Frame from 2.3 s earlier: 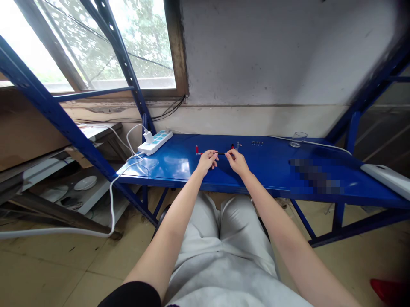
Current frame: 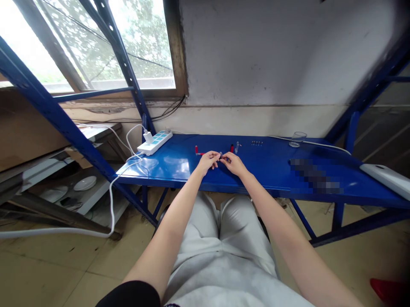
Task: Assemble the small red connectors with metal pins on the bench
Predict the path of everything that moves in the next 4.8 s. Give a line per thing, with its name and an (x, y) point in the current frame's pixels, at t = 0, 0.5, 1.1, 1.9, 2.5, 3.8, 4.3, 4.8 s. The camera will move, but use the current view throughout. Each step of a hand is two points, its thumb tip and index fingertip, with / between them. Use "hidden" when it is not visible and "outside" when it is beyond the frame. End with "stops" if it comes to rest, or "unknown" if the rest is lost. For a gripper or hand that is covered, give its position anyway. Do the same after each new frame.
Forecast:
small black connector sleeve: (220, 158) (224, 159) (236, 150) (232, 150) stops
small clear tube insert: (222, 154) (222, 156) (238, 146) (237, 148) (236, 150) hidden (237, 150) (237, 150)
left hand: (221, 155)/(219, 155) (220, 155)/(219, 156) (218, 155)/(217, 156) (223, 159)/(220, 166) (222, 159)/(220, 166) (209, 162)/(209, 154) (208, 158)/(210, 155) (214, 156)/(218, 157)
right hand: (221, 160)/(222, 161) (220, 162)/(220, 160) (234, 154)/(236, 155) (232, 154)/(234, 155) (233, 154)/(237, 155) (227, 152)/(230, 158) (220, 154)/(222, 161) (222, 154)/(223, 161)

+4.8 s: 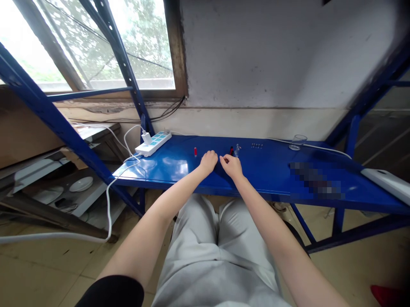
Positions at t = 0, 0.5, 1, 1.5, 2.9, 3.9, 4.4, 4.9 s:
small red connector sleeve: hidden (208, 154) (217, 156) (219, 157) (215, 157) (205, 154) (209, 156) (213, 158)
small clear tube insert: (205, 155) (213, 154) (223, 156) hidden (219, 157) (215, 156) (221, 152) (236, 155)
left hand: (213, 158)/(217, 160) (203, 152)/(204, 152) (214, 153)/(213, 155) (216, 155)/(216, 156) (215, 156)/(215, 158) (207, 151)/(205, 157) (211, 154)/(210, 158) (215, 157)/(214, 161)
right hand: (222, 157)/(222, 164) (221, 156)/(220, 159) (223, 154)/(224, 162) (225, 154)/(224, 161) (219, 159)/(219, 158) (219, 159)/(217, 158) (221, 157)/(221, 156) (239, 159)/(239, 160)

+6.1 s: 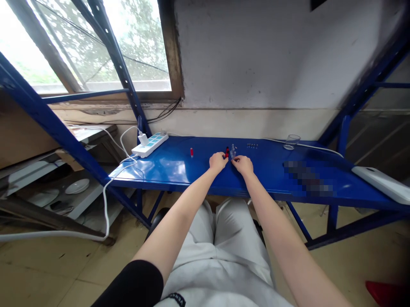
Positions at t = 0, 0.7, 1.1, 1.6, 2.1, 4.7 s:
small red connector sleeve: (192, 151) (192, 151) (192, 151) (192, 151) hidden (203, 156)
left hand: (228, 158)/(227, 158) (229, 159)/(227, 161) (222, 152)/(222, 150) (195, 139)/(195, 136) (195, 148)/(191, 149) (197, 151)/(200, 159)
right hand: (232, 160)/(233, 160) (233, 160)/(233, 160) (232, 160)/(233, 160) (232, 157)/(234, 159) (238, 155)/(236, 156) (208, 155)/(207, 158)

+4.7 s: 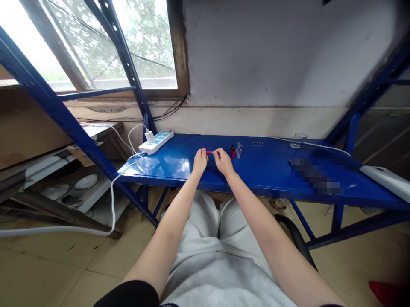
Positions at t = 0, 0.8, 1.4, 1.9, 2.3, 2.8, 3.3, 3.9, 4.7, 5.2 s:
small red connector sleeve: (209, 153) (208, 152) (206, 150) (202, 148) (212, 152) (225, 157) (232, 158) (232, 157) (217, 154) (208, 149)
small clear tube insert: hidden (213, 152) (212, 153) (212, 151) (217, 149) (234, 158) (237, 159) (238, 159) (238, 158) (229, 148)
right hand: (215, 152)/(213, 155) (214, 154)/(210, 152) (214, 155)/(212, 154) (216, 154)/(214, 152) (216, 153)/(215, 151) (234, 161)/(235, 161) (236, 161)/(237, 161) (236, 162)/(237, 162) (237, 161)/(237, 162) (227, 153)/(228, 154)

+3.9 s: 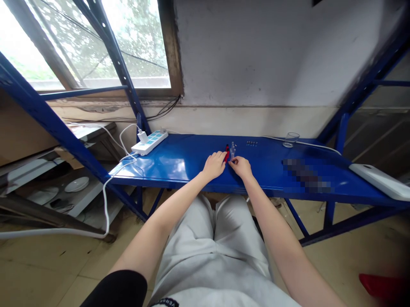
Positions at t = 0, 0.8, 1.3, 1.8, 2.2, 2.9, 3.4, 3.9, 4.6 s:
small red connector sleeve: (226, 157) (211, 155) (201, 150) (205, 154) (205, 153) (205, 153) (205, 154) (206, 155) (212, 156)
small clear tube insert: (232, 159) (232, 158) (222, 148) (212, 155) (211, 157) (212, 157) (211, 156) (212, 158) (215, 160)
left hand: (224, 162)/(227, 154) (209, 156)/(210, 155) (198, 151)/(199, 152) (201, 153)/(202, 153) (200, 152)/(201, 152) (201, 153)/(202, 153) (201, 154)/(202, 154) (201, 155)/(202, 154) (209, 159)/(211, 152)
right hand: (230, 162)/(231, 162) (231, 162)/(231, 162) (220, 154)/(221, 155) (213, 159)/(215, 160) stops

